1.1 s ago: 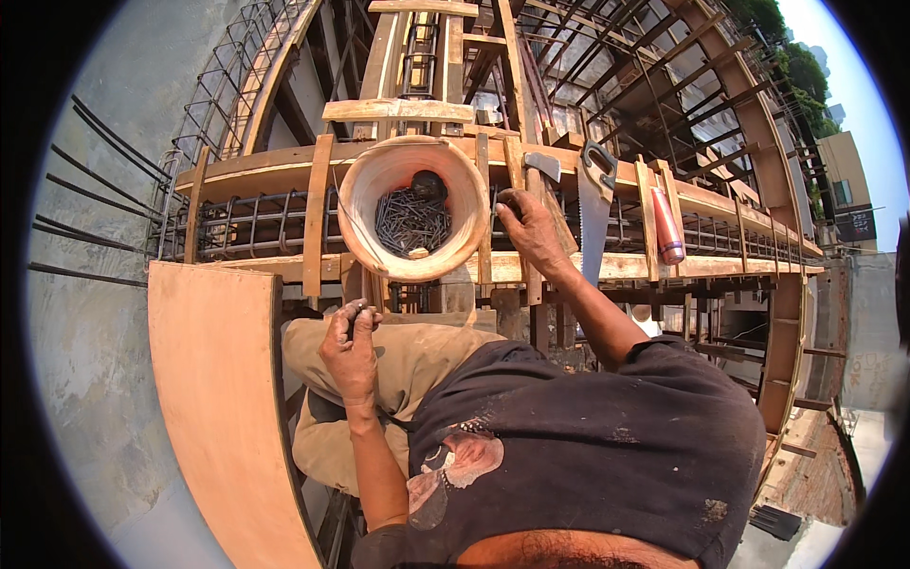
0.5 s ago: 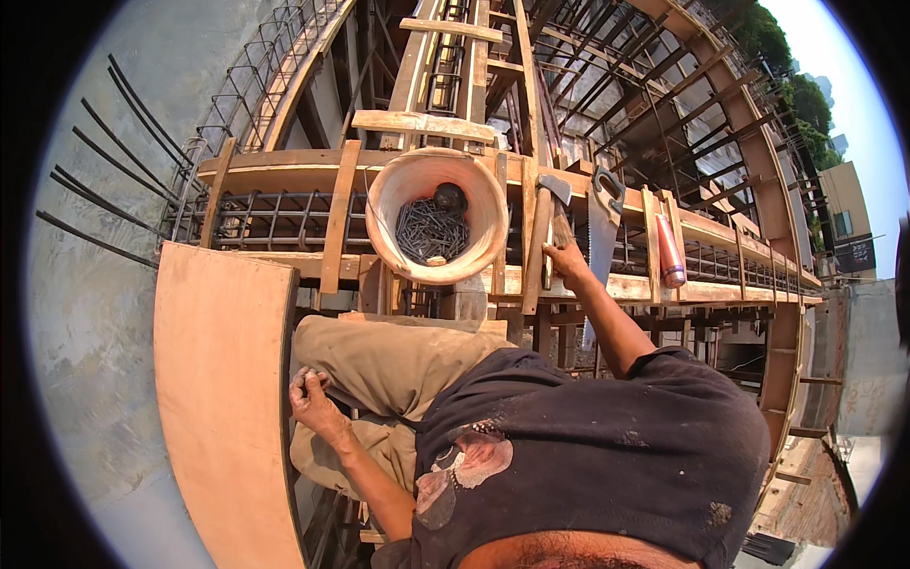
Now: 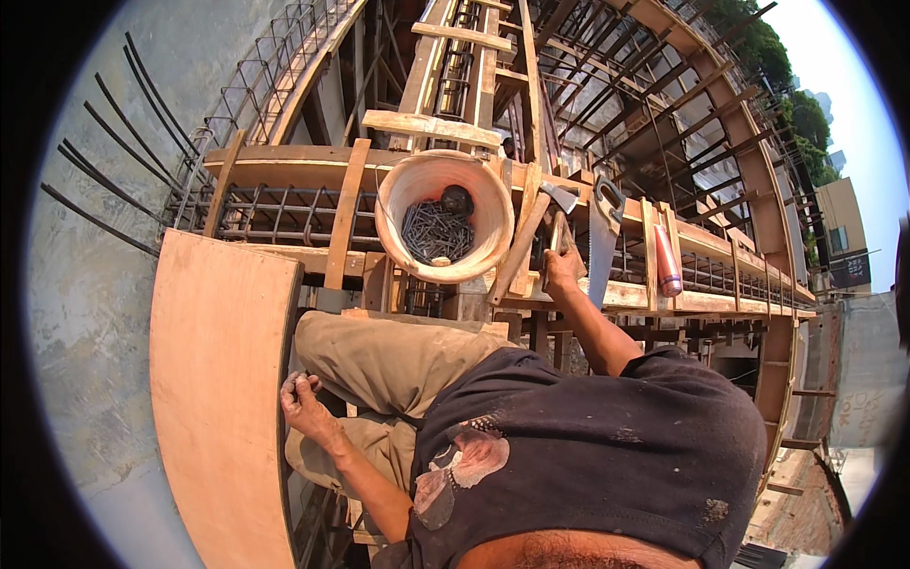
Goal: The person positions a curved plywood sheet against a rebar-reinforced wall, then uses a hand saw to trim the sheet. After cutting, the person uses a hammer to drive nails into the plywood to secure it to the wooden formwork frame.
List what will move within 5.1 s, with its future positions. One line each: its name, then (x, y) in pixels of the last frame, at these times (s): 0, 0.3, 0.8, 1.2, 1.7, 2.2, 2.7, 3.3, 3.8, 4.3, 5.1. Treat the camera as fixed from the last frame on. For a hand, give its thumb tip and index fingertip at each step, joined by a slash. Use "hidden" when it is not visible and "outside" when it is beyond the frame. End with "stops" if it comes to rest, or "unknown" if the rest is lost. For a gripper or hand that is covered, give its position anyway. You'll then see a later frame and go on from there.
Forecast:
wooden-handled hammer: (557, 239) (608, 242) (459, 142) (268, 215) (199, 225) (193, 230) (192, 230) (191, 197) (182, 218) (201, 232) (274, 301)
left hand: (299, 376)/(298, 373) (278, 369)/(276, 365) (202, 283)/(202, 281) (182, 246)/(180, 245) (184, 241)/(184, 240) (187, 241)/(186, 240) (179, 257)/(172, 252) (177, 255)/(172, 252) (175, 263)/(172, 261) (173, 261)/(171, 257) (236, 354)/(228, 352)
right hand: (545, 250)/(554, 250) (586, 252)/(595, 255) (466, 209)/(457, 204) (310, 268)/(311, 256) (236, 241)/(239, 223) (229, 236)/(233, 221) (229, 234)/(238, 220) (229, 223)/(235, 207) (229, 221)/(237, 206) (239, 234)/(250, 220) (435, 275)/(426, 258)

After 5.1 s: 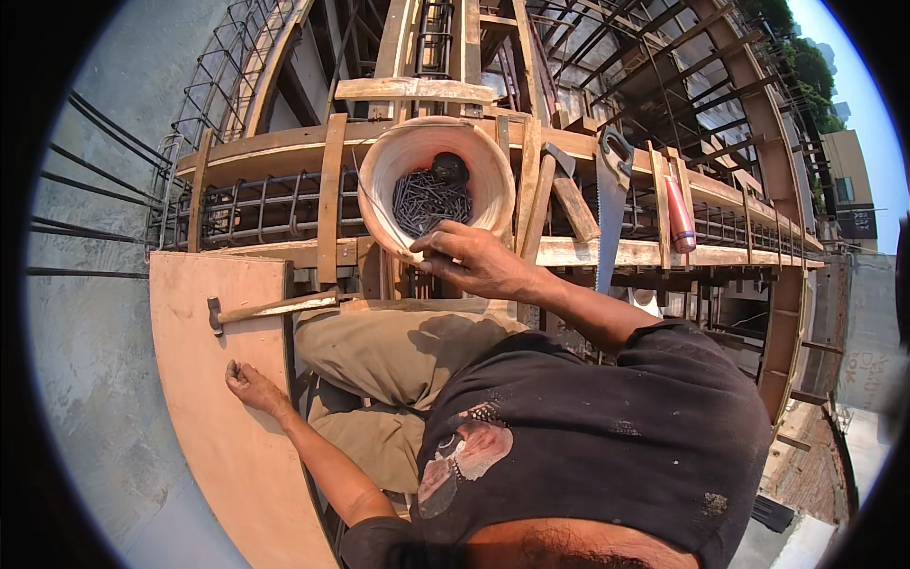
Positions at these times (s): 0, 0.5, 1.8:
left hand: (241, 365)/(233, 362) (266, 396)/(260, 390) (320, 421)/(315, 417)
right hand: (429, 266)/(416, 248) (435, 235)/(427, 226) (450, 229)/(450, 225)

